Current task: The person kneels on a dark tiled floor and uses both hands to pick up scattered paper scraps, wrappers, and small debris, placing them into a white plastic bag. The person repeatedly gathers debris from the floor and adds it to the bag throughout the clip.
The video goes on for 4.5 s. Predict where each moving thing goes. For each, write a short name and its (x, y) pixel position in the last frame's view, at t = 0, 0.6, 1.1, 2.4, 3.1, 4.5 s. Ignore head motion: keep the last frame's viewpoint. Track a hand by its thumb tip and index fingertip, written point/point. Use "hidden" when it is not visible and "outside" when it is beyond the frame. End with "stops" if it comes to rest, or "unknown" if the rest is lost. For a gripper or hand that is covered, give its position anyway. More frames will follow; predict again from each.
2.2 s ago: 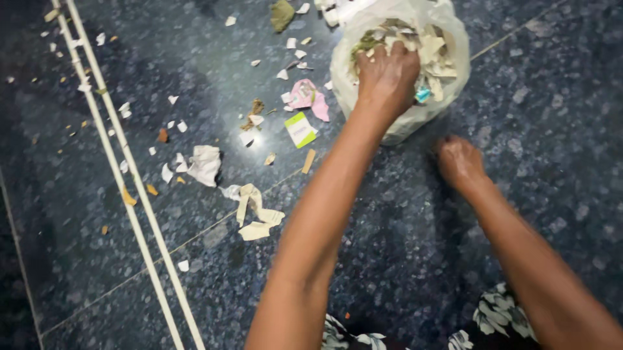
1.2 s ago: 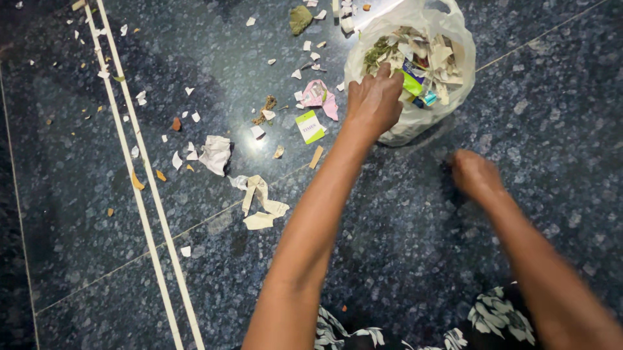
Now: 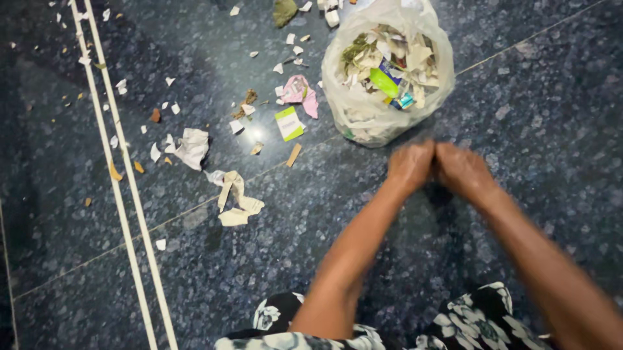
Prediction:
crumpled white paper scrap: hidden (608, 252) (608, 252) hidden (405, 62) (264, 129)
left hand: (428, 161)/(426, 155) (428, 50)/(430, 47) (484, 133)/(490, 130) (579, 32)/(577, 22) (392, 59)/(399, 42) (411, 85)/(417, 80)
right hand: (435, 162)/(439, 157) (517, 38)/(513, 41) (538, 171)/(543, 150) (602, 47)/(605, 39) (435, 76)/(426, 52) (482, 91)/(492, 75)

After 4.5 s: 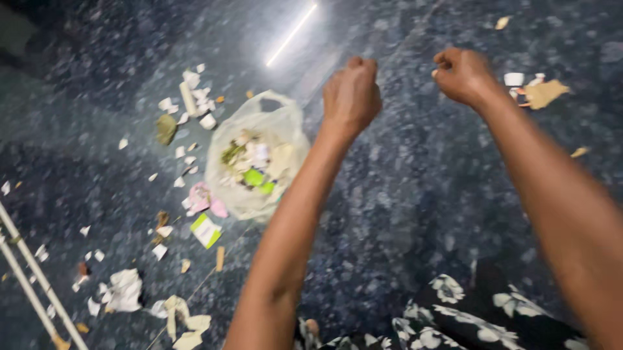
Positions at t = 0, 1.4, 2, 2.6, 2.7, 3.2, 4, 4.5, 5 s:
brown cardboard piece: (545, 93) hidden (428, 92) (203, 248) stops
small pale yellow scrap: (502, 22) (502, 22) (502, 22) (502, 22) (502, 22) (502, 22) (502, 22) (460, 87) hidden
left hand: (365, 83)/(369, 77) (505, 87)/(519, 31) (381, 89)/(371, 81) (421, 76)/(414, 53) (425, 84)/(420, 60) (409, 129)/(408, 105) (424, 173)/(426, 122) (436, 176)/(442, 122) (432, 194)/(435, 160)
right hand: (435, 73)/(439, 58) (492, 92)/(489, 78) (417, 79)/(405, 66) (442, 64)/(429, 53) (438, 73)/(423, 59) (417, 115)/(418, 104) (452, 137)/(474, 87) (454, 110)/(457, 99) (458, 157)/(453, 154)

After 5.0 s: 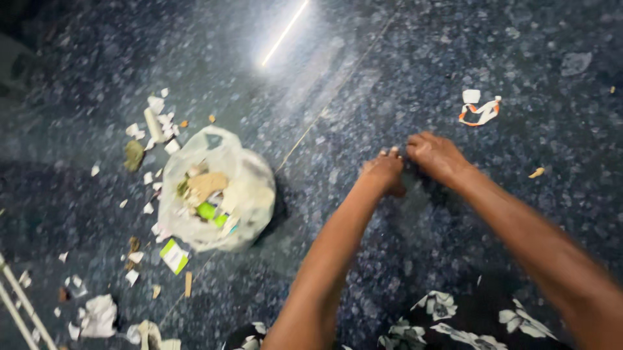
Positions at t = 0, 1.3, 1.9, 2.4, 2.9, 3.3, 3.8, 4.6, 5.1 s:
left hand: (399, 194)/(398, 162) (336, 126)/(335, 122) (386, 158)/(383, 138) (391, 160)/(390, 138) (397, 181)/(400, 178) (394, 135)/(393, 124) (362, 96)/(355, 86) (403, 89)/(401, 81) (367, 220)/(365, 197)
right hand: (416, 157)/(412, 154) (339, 113)/(335, 107) (402, 132)/(402, 107) (395, 139)/(395, 133) (430, 141)/(431, 138) (396, 114)/(393, 104) (354, 91)/(354, 83) (410, 71)/(412, 69) (370, 191)/(373, 190)

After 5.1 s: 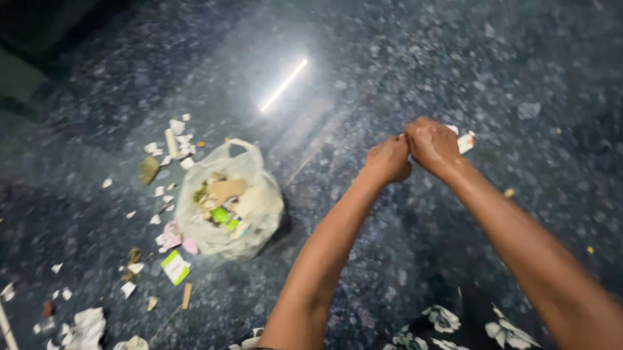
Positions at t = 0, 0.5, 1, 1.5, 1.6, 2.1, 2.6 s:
orange and white wrapper strip: (466, 142) (466, 142) (362, 199) (391, 158) (415, 129) (470, 36) (423, 86)
left hand: (400, 162)/(401, 145) (394, 201)/(397, 181) (353, 237)/(363, 206) (389, 186)/(397, 177) (414, 157)/(424, 147) (464, 42)/(454, 45) (398, 85)/(386, 76)
right hand: (408, 136)/(411, 137) (439, 188)/(441, 172) (372, 205)/(374, 200) (400, 174)/(395, 170) (427, 148)/(422, 143) (465, 43)/(458, 43) (433, 68)/(414, 56)

